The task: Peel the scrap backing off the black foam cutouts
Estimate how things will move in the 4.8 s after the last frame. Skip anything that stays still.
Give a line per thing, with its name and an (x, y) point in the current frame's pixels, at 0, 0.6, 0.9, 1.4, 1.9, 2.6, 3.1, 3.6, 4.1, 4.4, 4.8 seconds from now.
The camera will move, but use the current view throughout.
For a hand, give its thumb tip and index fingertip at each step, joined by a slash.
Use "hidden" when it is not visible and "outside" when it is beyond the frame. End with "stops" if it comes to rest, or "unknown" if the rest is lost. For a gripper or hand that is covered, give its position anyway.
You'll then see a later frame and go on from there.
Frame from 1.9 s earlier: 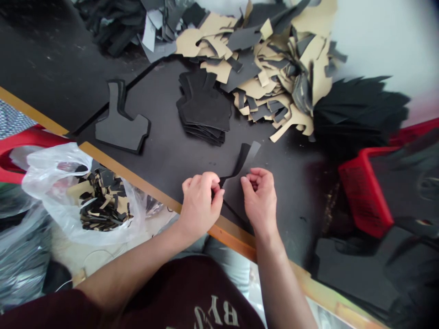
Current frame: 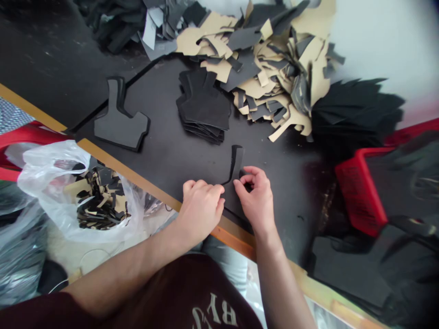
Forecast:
gray foam cutout: (231, 196) (231, 196) (229, 197) (233, 198) (241, 197) (240, 197) (240, 197) (241, 196) (240, 195) (241, 210) (250, 215)
black fabric cutout: (228, 194) (229, 194) (228, 196) (232, 198) (240, 197) (240, 197) (239, 197) (240, 196) (239, 194) (241, 210) (250, 215)
left hand: (219, 197)/(222, 197) (220, 196)/(221, 198) (219, 196)/(221, 195) (221, 197)/(228, 194) (221, 198)/(232, 193) (223, 197)/(231, 194) (223, 197)/(231, 193) (221, 198)/(232, 193) (236, 185)/(236, 181) (241, 189)/(239, 191) (244, 215)/(242, 198)
right hand: (238, 181)/(244, 171) (239, 182)/(244, 172) (239, 182)/(242, 173) (243, 177)/(244, 167) (241, 151)/(240, 149) (242, 150)/(240, 150) (241, 150)/(239, 149) (234, 149)/(238, 145) (255, 146)/(261, 135) (246, 190)/(251, 193) (263, 202)/(262, 206)

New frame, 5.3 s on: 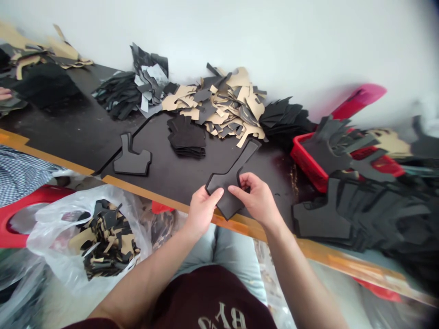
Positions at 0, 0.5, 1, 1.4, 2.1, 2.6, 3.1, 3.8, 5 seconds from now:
gray foam cutout: (227, 190) (227, 190) (228, 186) (226, 185) (230, 186) (225, 183) (225, 192) (221, 206) (122, 156)
black fabric cutout: (227, 190) (227, 190) (229, 186) (226, 185) (230, 186) (226, 183) (225, 192) (220, 206) (123, 156)
left hand: (225, 188)/(225, 184) (226, 193)/(222, 181) (229, 195)/(224, 182) (231, 199)/(223, 184) (227, 200)/(224, 186) (227, 200)/(218, 184) (213, 184)/(211, 185) (212, 193)/(212, 193) (113, 163)/(98, 149)
right hand: (231, 186)/(237, 187) (233, 185)/(236, 183) (235, 182)/(239, 181) (234, 184)/(238, 182) (239, 183)/(240, 179) (233, 191)/(235, 190) (232, 190)/(237, 197) (220, 187)/(225, 195) (198, 193)/(199, 195)

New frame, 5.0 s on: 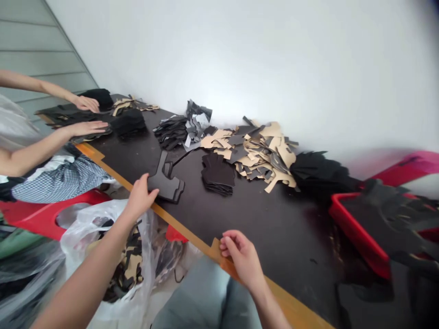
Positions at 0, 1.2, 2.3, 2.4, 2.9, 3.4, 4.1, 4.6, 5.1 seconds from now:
black fabric cutout: (218, 170) (221, 168) (260, 237) (260, 239) (263, 243) (255, 240) stops
gray foam cutout with tan backing: hidden hidden (317, 150) (312, 164) (299, 213) (295, 221) (290, 211) (272, 204) (269, 205)
left hand: (156, 188)/(148, 174) (211, 175)/(216, 172) (245, 245)/(254, 239) (245, 246)/(255, 243) (247, 251)/(258, 250) (278, 222)/(271, 221) (256, 208)/(256, 204) (247, 195)/(246, 183) (212, 143)/(211, 140)
right hand: (223, 236)/(222, 237) (253, 212)/(249, 210) (330, 149)/(323, 148) (323, 163)/(321, 162) (307, 220)/(314, 226) (317, 231)/(328, 221) (292, 214)/(293, 212) (274, 206)/(276, 206) unknown

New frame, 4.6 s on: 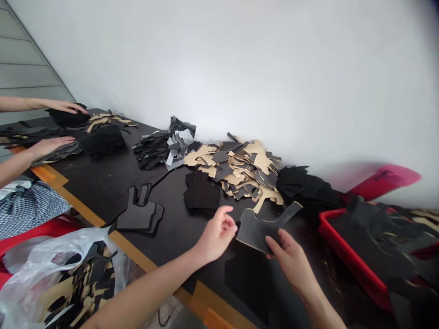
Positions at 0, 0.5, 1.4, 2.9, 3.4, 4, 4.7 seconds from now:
gray foam cutout with tan backing: (261, 231) (257, 234) (250, 239) (193, 135) (169, 177) (312, 238) (382, 247)
gray foam cutout with tan backing: (200, 156) (201, 153) (239, 242) (170, 184) stops
left hand: (233, 224)/(232, 208) (197, 160)/(195, 157) (230, 223)/(228, 209) (187, 140)/(189, 139) (164, 172)/(164, 172) (273, 243)/(272, 226) outside

